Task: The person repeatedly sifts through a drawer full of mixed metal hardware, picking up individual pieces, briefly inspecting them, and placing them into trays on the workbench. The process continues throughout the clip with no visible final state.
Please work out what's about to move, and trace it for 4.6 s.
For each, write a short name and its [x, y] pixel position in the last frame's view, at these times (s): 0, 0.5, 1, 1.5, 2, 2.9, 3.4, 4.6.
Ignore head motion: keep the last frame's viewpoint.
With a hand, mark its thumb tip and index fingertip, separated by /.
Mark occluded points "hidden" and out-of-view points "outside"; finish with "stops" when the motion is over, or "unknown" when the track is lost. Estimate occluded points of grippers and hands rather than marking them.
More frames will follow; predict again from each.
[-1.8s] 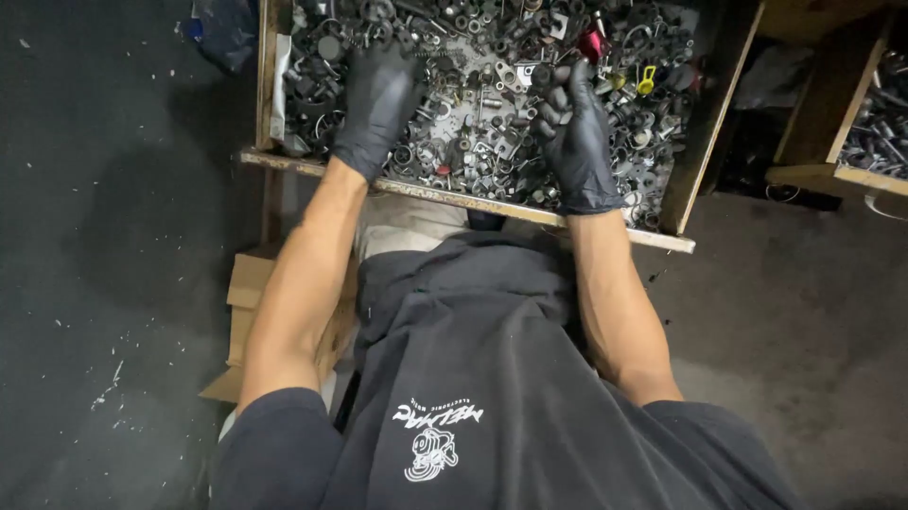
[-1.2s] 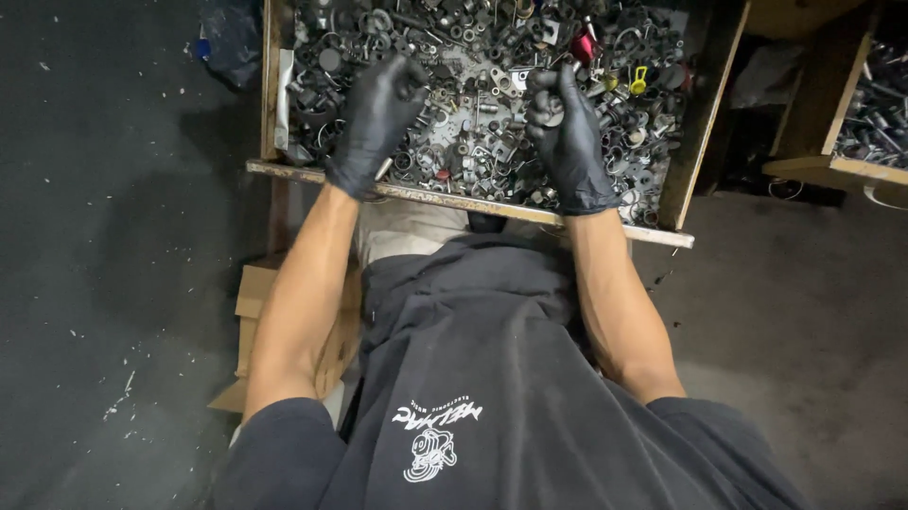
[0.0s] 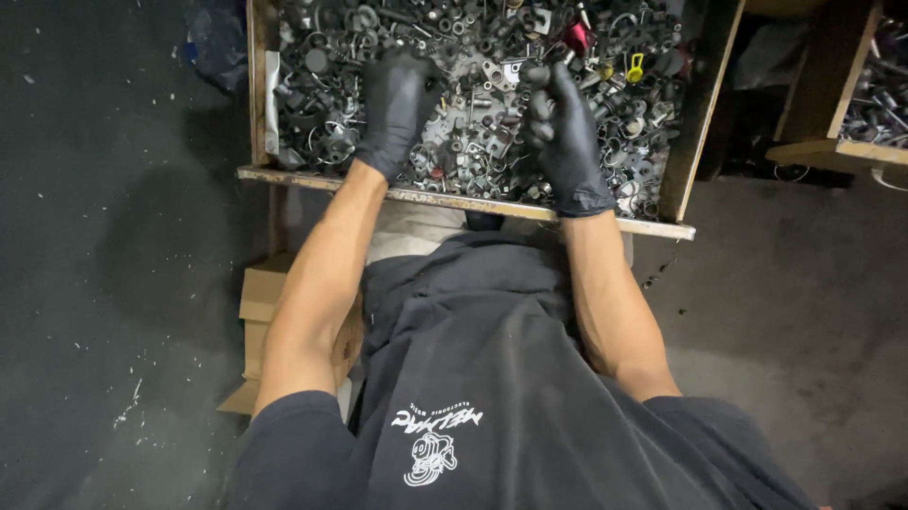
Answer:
small dark metal ring: hidden [444, 67] [457, 78] [462, 121] hidden hidden hidden hidden
left hand: [438, 80]/[439, 77] [441, 73]/[441, 70] [451, 73]/[457, 92] [457, 108]/[460, 123] [397, 65]/[397, 81] [482, 176]/[481, 167] [397, 84]/[403, 91] [466, 159]/[435, 161]
right hand: [563, 68]/[529, 79] [554, 69]/[525, 80] [465, 87]/[464, 82] [463, 122]/[465, 120] [526, 123]/[525, 103] [551, 58]/[533, 82] [556, 68]/[543, 92] [533, 66]/[531, 110]

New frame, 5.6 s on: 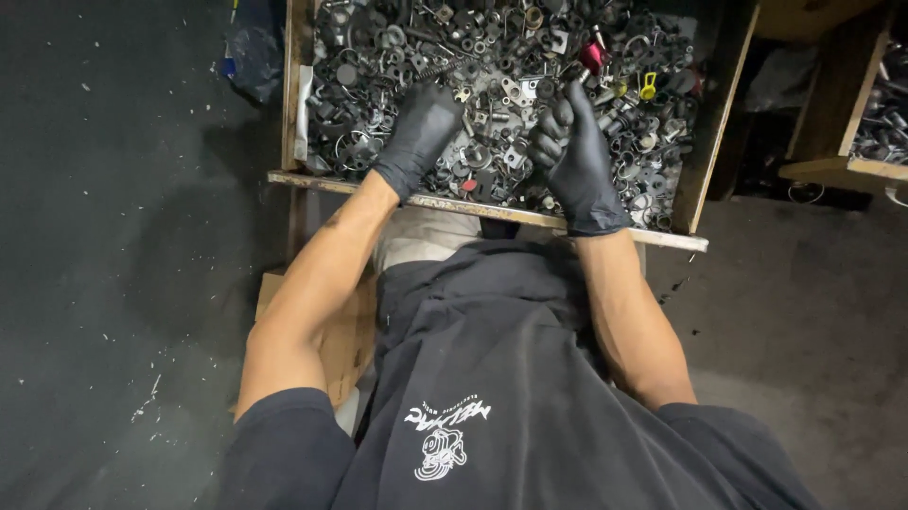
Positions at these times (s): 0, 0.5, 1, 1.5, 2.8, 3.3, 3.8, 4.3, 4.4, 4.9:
handful of small metal washers: hidden [512, 131] [497, 125] [505, 135] [507, 122] [562, 143] hidden hidden hidden hidden
large shiny silver washer: hidden [450, 89] [501, 113] [507, 122] [508, 108] [566, 132] hidden hidden hidden hidden
left hand: [414, 83]/[412, 96] [442, 85]/[444, 74] [393, 113]/[410, 125] [409, 123]/[417, 134] [490, 115]/[483, 111] [693, 159]/[701, 163] [722, 206]/[797, 175] [588, 107]/[584, 89] [559, 102]/[557, 86] [473, 111]/[473, 91]
right hand: [575, 85]/[571, 126] [536, 93]/[500, 95] [517, 80]/[489, 87] [524, 91]/[486, 83] [535, 76]/[492, 72] [606, 89]/[573, 75] [719, 159]/[686, 145] outside/[664, 45] outside outside

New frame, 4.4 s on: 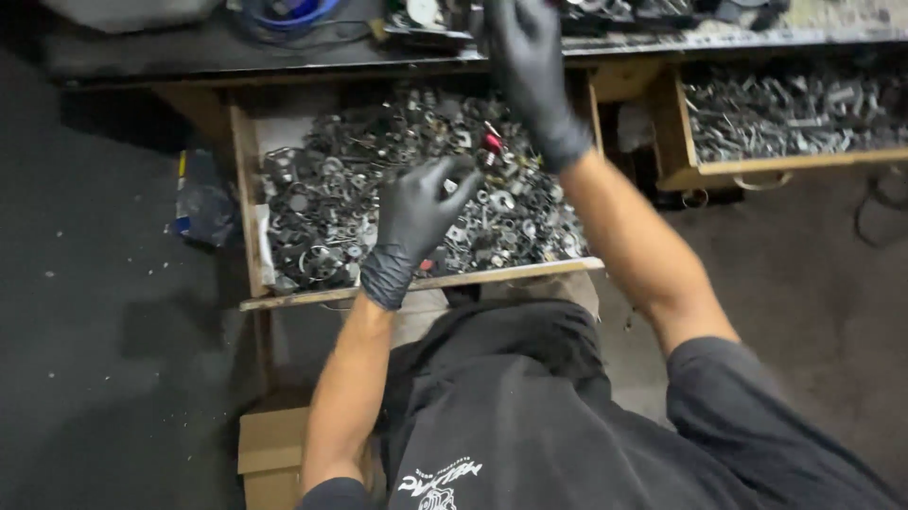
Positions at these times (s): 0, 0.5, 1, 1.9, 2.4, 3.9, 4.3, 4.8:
pair of grey flat washers: hidden hidden hidden hidden hidden [404, 173] [419, 157] [450, 148]
left hand: [477, 176]/[471, 167] [413, 201]/[409, 186] [402, 236]/[383, 211] [351, 190]/[358, 190] [353, 197]/[354, 185] [397, 159]/[377, 156] [345, 184]/[350, 182] [337, 176]/[344, 192]
right hand: [495, 14]/[490, 60] outside/[400, 5] [372, 181]/[364, 150] [426, 186]/[411, 178] [416, 173]/[412, 166] [399, 153]/[395, 146] [442, 129]/[406, 134] [476, 118]/[450, 111]

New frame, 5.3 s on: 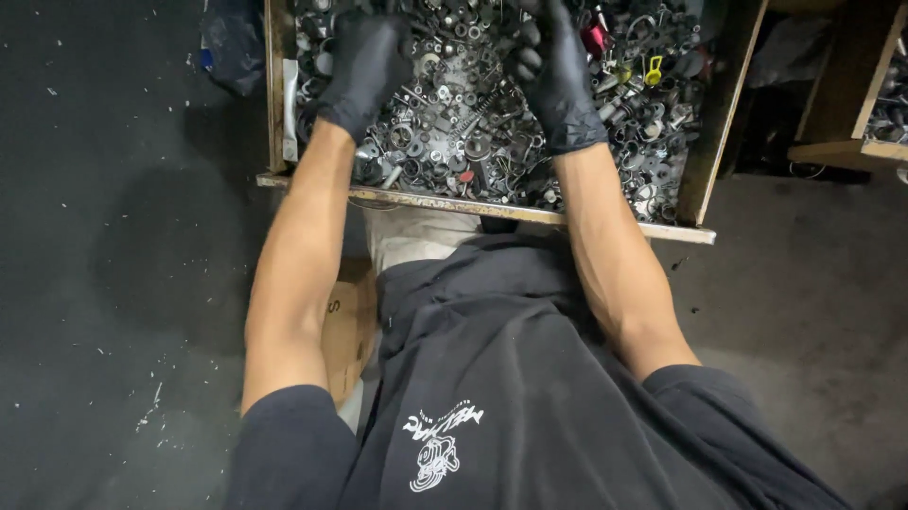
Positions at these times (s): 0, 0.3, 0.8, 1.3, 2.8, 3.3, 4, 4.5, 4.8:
pair of grey flat washers: hidden hidden hidden hidden [595, 26] [579, 43] hidden hidden hidden
left hand: [392, 50]/[412, 61] [404, 41]/[402, 69] [410, 47]/[426, 44] [404, 46]/[430, 52] outside unknown
right hand: outside/[524, 1] outside/[507, 16] [514, 3]/[490, 29] [504, 11]/[483, 30] [604, 21]/[589, 5] [589, 42]/[577, 22] [610, 7]/[589, 11] outside unknown

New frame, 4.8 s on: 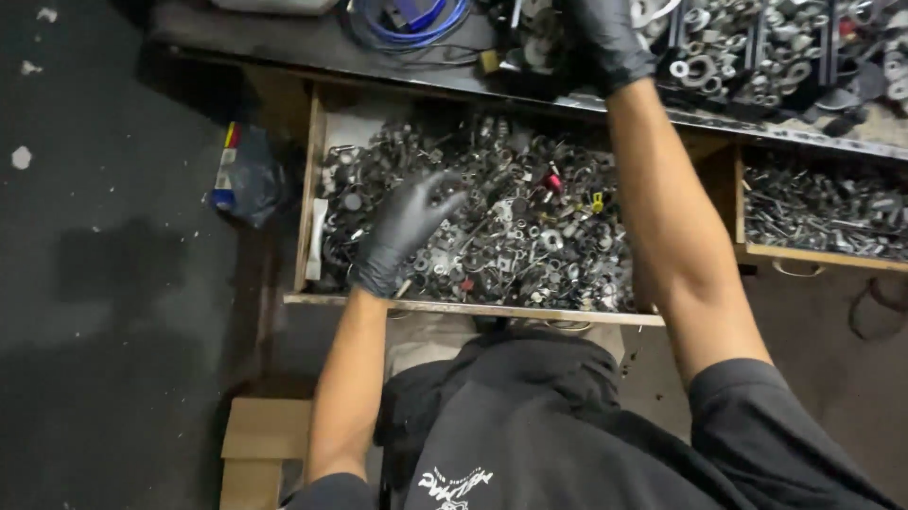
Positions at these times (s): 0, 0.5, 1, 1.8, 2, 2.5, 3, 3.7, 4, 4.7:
thin metal washer: hidden hidden hidden hidden hidden hidden hidden [454, 173] [523, 186] [582, 197]
left hand: [464, 195]/[459, 179] [464, 279]/[436, 247] [440, 280]/[433, 281] [377, 192]/[382, 176] [381, 189]/[388, 187] [375, 196]/[384, 196] [389, 202]/[393, 213] [409, 199]/[405, 191] [518, 110]/[516, 108] [586, 5]/[584, 3]

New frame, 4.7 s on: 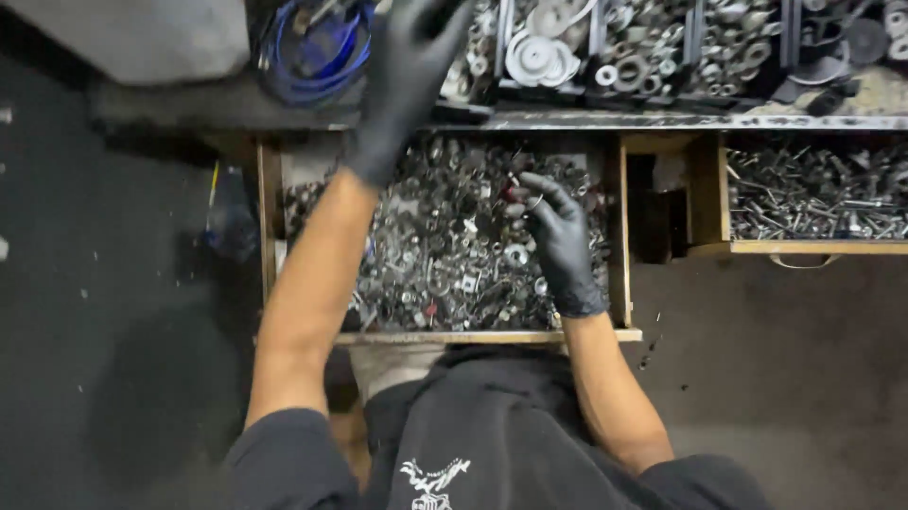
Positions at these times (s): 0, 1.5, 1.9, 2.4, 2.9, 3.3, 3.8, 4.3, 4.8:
small metal fastener: hidden hidden hidden [463, 222] [447, 230] hidden hidden hidden hidden
left hand: [469, 7]/[469, 5] [420, 287]/[411, 254] [439, 238]/[432, 219] [468, 229]/[462, 220] [457, 247]/[447, 234] [456, 273]/[418, 232] [456, 233]/[420, 186] [445, 277]/[438, 241] [445, 258]/[426, 226]
right hand: [527, 199]/[524, 180] [501, 207]/[503, 198] [476, 216]/[478, 213] [464, 223]/[470, 216] [447, 228]/[434, 237] [477, 205]/[459, 212] [499, 201]/[483, 202] stops

